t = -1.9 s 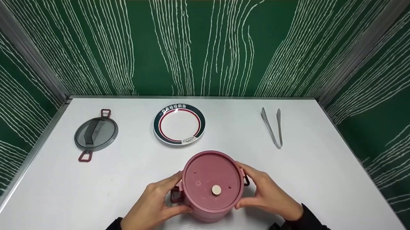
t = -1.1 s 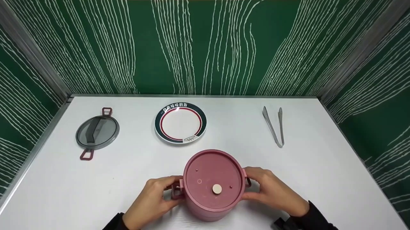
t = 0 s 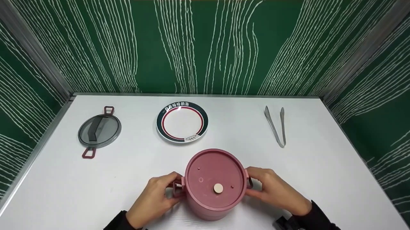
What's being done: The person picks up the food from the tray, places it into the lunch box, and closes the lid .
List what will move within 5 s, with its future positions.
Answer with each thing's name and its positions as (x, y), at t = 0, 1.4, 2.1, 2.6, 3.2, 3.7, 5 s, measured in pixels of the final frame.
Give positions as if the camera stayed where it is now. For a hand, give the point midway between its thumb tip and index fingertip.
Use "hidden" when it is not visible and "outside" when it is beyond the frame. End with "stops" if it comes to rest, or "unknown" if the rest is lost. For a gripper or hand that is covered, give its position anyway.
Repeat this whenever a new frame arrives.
left hand: (194, 189) (195, 162) (196, 164) (199, 163) (201, 165) (199, 166) (196, 157)
right hand: (245, 185) (248, 157) (244, 159) (241, 166) (243, 169) (245, 169) (244, 157)

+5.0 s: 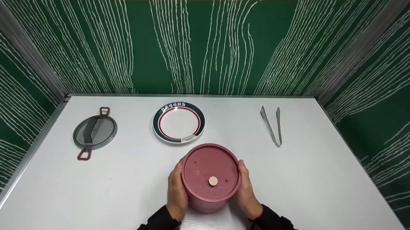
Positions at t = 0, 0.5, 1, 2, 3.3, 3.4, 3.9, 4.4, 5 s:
left hand: (193, 157) (193, 152) (186, 158) (183, 184) (190, 176) (187, 174) (141, 142) (101, 123) (100, 130)

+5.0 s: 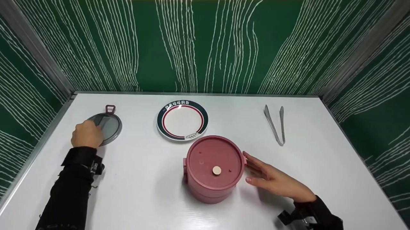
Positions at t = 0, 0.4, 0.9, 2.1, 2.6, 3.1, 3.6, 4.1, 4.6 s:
transparent gray lid with handle and red clasps: (101, 129) (104, 126) (134, 113) (213, 149) (218, 159) stops
left hand: (106, 127) (107, 124) (135, 108) (214, 141) (221, 151) (223, 149) (194, 158) (195, 164) (194, 164)
right hand: (253, 165) (251, 165) (251, 166) (253, 164) (252, 166) (255, 163) (265, 151) (259, 155) (258, 155)

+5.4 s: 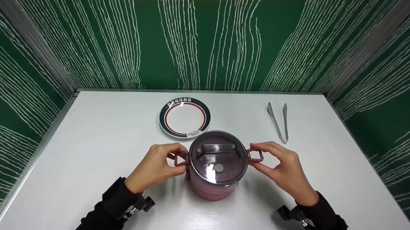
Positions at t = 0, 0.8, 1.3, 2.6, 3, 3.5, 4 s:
left hand: (196, 162) (196, 134) (204, 136) stops
right hand: (259, 154) (258, 135) (248, 134) (241, 135) stops

